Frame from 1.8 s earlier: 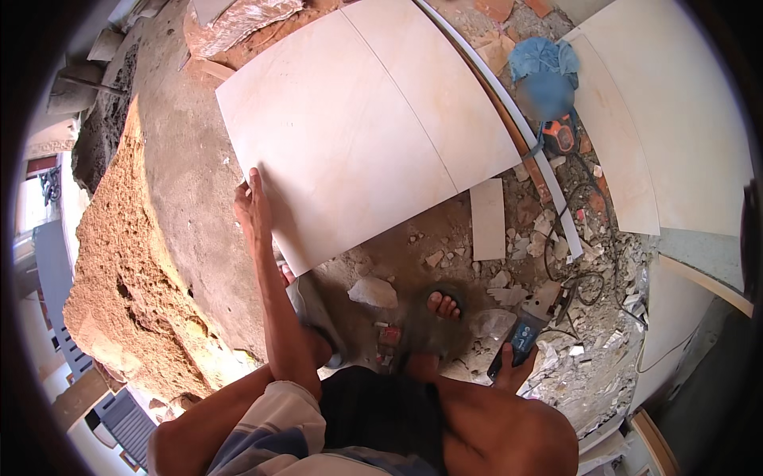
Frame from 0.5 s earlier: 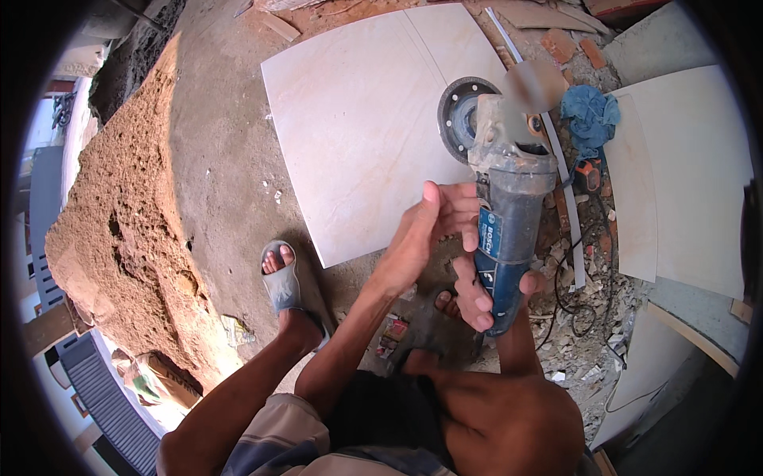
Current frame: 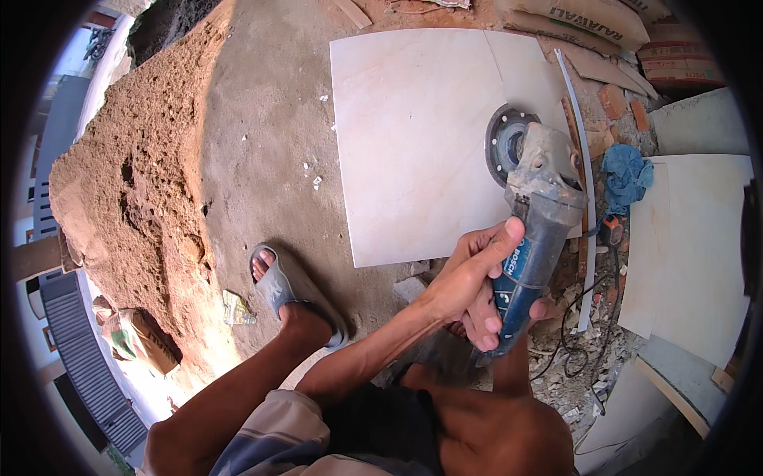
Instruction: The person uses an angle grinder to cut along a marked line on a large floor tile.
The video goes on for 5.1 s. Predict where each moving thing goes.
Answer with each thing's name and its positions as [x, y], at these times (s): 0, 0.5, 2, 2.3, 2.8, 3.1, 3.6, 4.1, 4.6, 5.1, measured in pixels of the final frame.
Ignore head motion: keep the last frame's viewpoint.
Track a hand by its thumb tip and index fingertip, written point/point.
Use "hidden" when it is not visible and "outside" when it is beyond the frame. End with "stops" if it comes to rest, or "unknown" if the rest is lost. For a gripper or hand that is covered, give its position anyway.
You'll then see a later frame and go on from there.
blue angle grinder: [534, 226] [508, 187] [453, 58] [456, 53] [450, 51] stops
left hand: [510, 213]/[518, 249] [357, 140]/[337, 147] [324, 178]/[320, 190] [325, 178]/[322, 191] [330, 179]/[323, 191] [331, 179]/[310, 194] [326, 182]/[320, 192] [331, 179]/[307, 195] [329, 180]/[315, 194] [326, 183]/[320, 193]
right hand: [543, 311]/[496, 269] [484, 264]/[482, 222] [439, 90]/[460, 86] [442, 81]/[463, 79] [435, 73]/[452, 69] [436, 77]/[452, 72] [434, 74]/[449, 72] [433, 75]/[449, 75] stops

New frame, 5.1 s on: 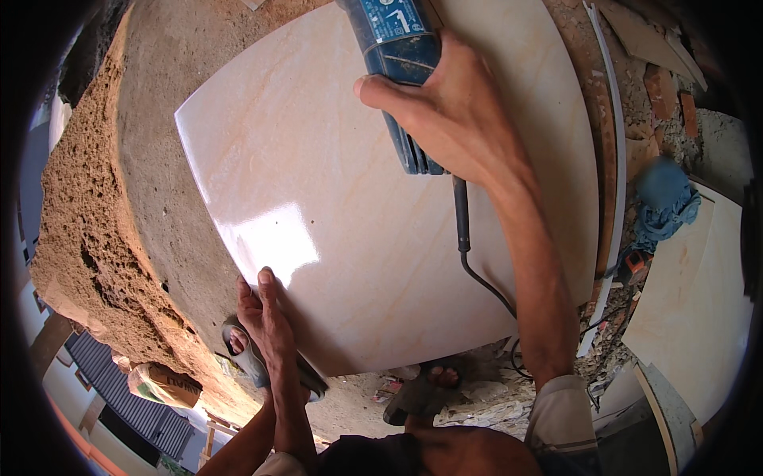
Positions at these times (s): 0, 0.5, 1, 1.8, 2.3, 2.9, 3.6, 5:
blue angle grinder: [396, 29] [398, 26] [393, 21] [399, 30] [405, 35] [411, 42] [421, 57] [433, 91]
right hand: [371, 97]/[411, 85] [371, 93]/[410, 85] [361, 86]/[397, 83] [380, 83]/[413, 100] [383, 84]/[423, 106] [395, 94]/[440, 106] [399, 116]/[444, 121] [407, 166]/[446, 167]

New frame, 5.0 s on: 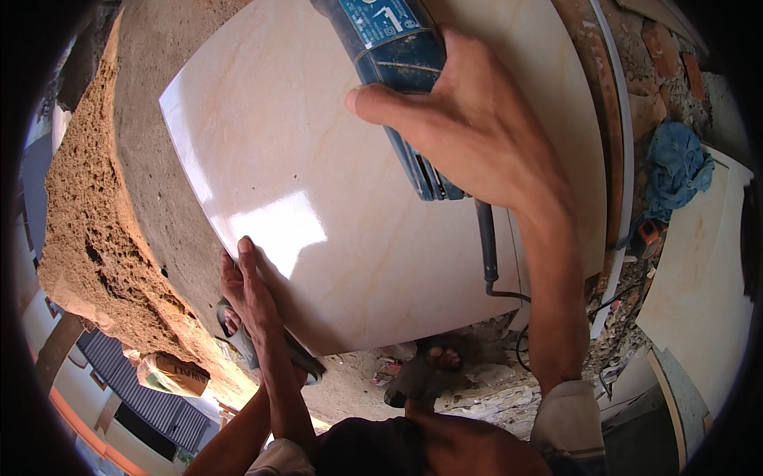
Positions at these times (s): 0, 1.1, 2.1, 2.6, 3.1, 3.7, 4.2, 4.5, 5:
blue angle grinder: [386, 31] [390, 38] [409, 69] [417, 86] [426, 102] [436, 121] [439, 133] [444, 145] [448, 160]
left hand: [243, 241]/[249, 241] [243, 240]/[249, 240] [240, 242]/[244, 235] [239, 240]/[241, 232] [239, 238]/[243, 232] [239, 237]/[243, 233] [239, 236]/[240, 232] [238, 237]/[237, 229] [237, 234]/[248, 233]
right hand: [365, 110]/[413, 111] [365, 115]/[413, 116] [385, 155]/[427, 131] [389, 174]/[427, 148] [399, 191]/[438, 157] [405, 211]/[443, 171] [414, 222]/[448, 179] [419, 234]/[450, 188] [424, 245]/[457, 200]

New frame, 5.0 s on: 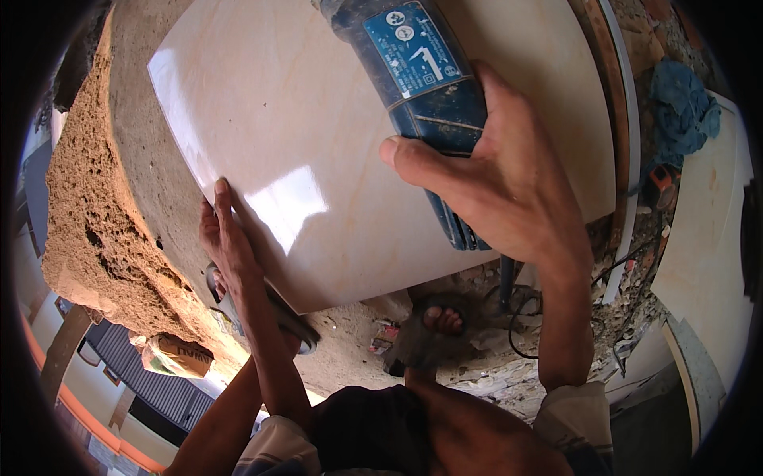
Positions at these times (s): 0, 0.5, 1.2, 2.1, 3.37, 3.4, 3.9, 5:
blue angle grinder: [417, 64] [425, 78] [437, 101] [448, 125] [464, 166] [465, 166] [472, 182] [482, 208]
left hand: [219, 184]/[234, 187] [222, 184]/[226, 181] [221, 183]/[227, 179] [221, 180]/[227, 176] [218, 175]/[229, 176] [218, 175]/[230, 176] [218, 175]/[229, 177] [219, 173]/[225, 170]
right hand: [396, 153]/[436, 112] [405, 169]/[441, 128] [417, 194]/[454, 150] [428, 218]/[460, 167] [446, 250]/[472, 201] [447, 251]/[473, 202] [452, 264]/[477, 214] [459, 287]/[483, 233]

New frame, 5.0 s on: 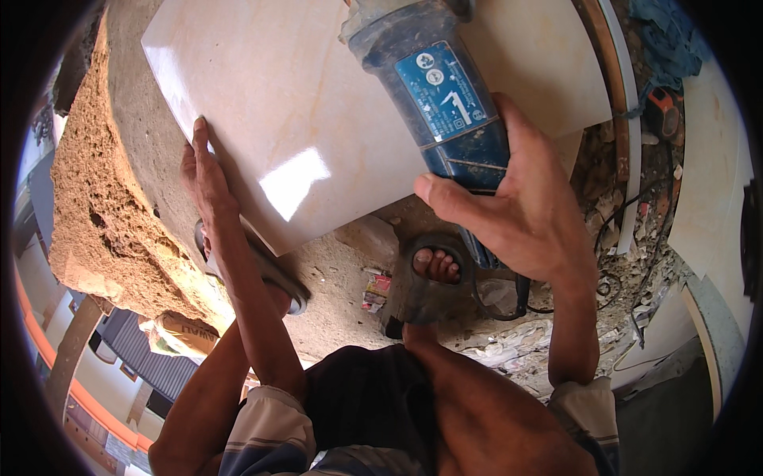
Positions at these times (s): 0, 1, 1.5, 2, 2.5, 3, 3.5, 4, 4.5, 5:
blue angle grinder: [442, 95] [454, 115] [457, 127] [467, 144] [472, 156] [477, 164] [481, 174] [487, 186] [490, 192] [492, 202]
right hand: [426, 183]/[454, 130] [436, 206]/[462, 153] [438, 216]/[463, 161] [447, 230]/[469, 167] [451, 241]/[474, 178] [459, 250]/[479, 187] [466, 260]/[487, 195] [471, 271]/[491, 208] [476, 277]/[495, 217] [477, 285]/[496, 227]

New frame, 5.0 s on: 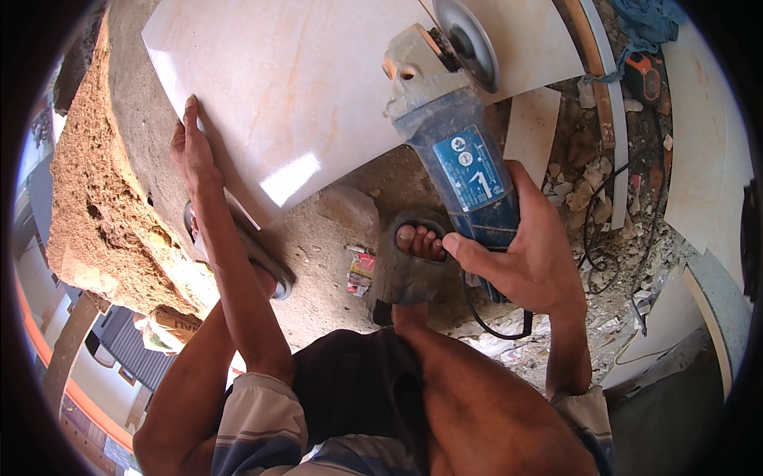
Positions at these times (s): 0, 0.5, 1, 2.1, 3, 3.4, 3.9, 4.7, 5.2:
blue angle grinder: [463, 151] [467, 161] [471, 166] [475, 178] [481, 188] [484, 193] [504, 229] outside outside
left hand: [194, 97]/[206, 107] [194, 97]/[205, 107] [194, 96]/[205, 108] [195, 97]/[205, 108] [195, 95]/[205, 109] [196, 96]/[204, 109] [196, 95]/[210, 105] [193, 125]/[209, 141] [177, 120]/[179, 133]
right hand: [451, 236]/[471, 181] [457, 245]/[473, 190] [460, 252]/[477, 196] [468, 268]/[490, 207] [472, 274]/[493, 215] [476, 279]/[495, 221] [490, 314]/[512, 259] [276, 53]/[333, 13] outside

